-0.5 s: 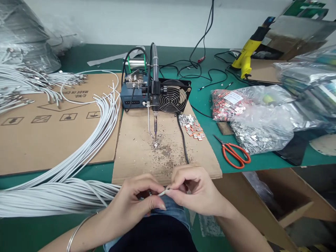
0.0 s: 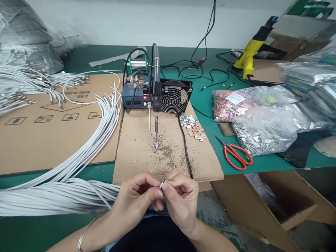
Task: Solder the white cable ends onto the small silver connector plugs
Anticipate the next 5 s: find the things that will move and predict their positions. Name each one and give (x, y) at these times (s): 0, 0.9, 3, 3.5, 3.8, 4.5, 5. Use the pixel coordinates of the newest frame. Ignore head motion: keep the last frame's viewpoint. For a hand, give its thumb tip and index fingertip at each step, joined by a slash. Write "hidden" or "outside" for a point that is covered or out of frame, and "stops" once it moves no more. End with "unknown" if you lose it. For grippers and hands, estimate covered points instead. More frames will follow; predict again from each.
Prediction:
white cable: (161, 187) (137, 216) hidden hidden hidden (131, 170) (131, 168)
silver and orange connector plug: hidden hidden hidden hidden (165, 148) (160, 143) (159, 140)
right hand: (163, 187)/(166, 193) (183, 164)/(191, 175) (203, 138)/(201, 142) (170, 152)/(172, 154) (163, 150)/(163, 149) (157, 145)/(159, 144) (157, 143)/(159, 141)

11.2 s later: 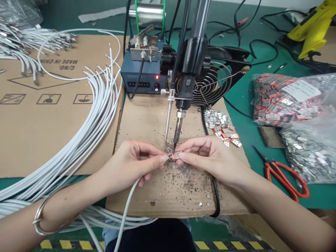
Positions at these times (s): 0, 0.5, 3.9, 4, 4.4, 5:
white cable: (129, 200) (129, 199) outside outside hidden outside
right hand: (176, 158)/(174, 156) (176, 160)/(174, 156) outside outside outside outside

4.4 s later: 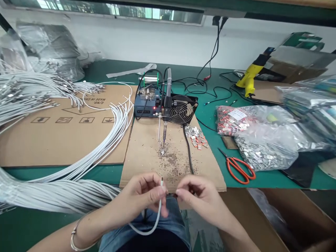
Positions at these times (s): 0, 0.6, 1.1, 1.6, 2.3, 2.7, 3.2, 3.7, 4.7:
white cable: (157, 220) (156, 216) (143, 219) (138, 222) (138, 212) (149, 205) (148, 206) (145, 206) (139, 171)
left hand: (174, 191)/(165, 197) (183, 205)/(169, 200) (174, 194)/(166, 201) (166, 189)/(169, 194) (165, 186)/(164, 189) (176, 181)/(166, 186) (173, 184)/(167, 187) (171, 178)/(164, 186) (161, 151)/(155, 155)
right hand: (168, 196)/(170, 203) (170, 189)/(177, 193) (167, 191)/(166, 190) (171, 189)/(165, 188) (164, 186)/(166, 184) (168, 176)/(175, 183) (166, 181)/(174, 185) (165, 175)/(168, 180) (197, 145)/(196, 146)

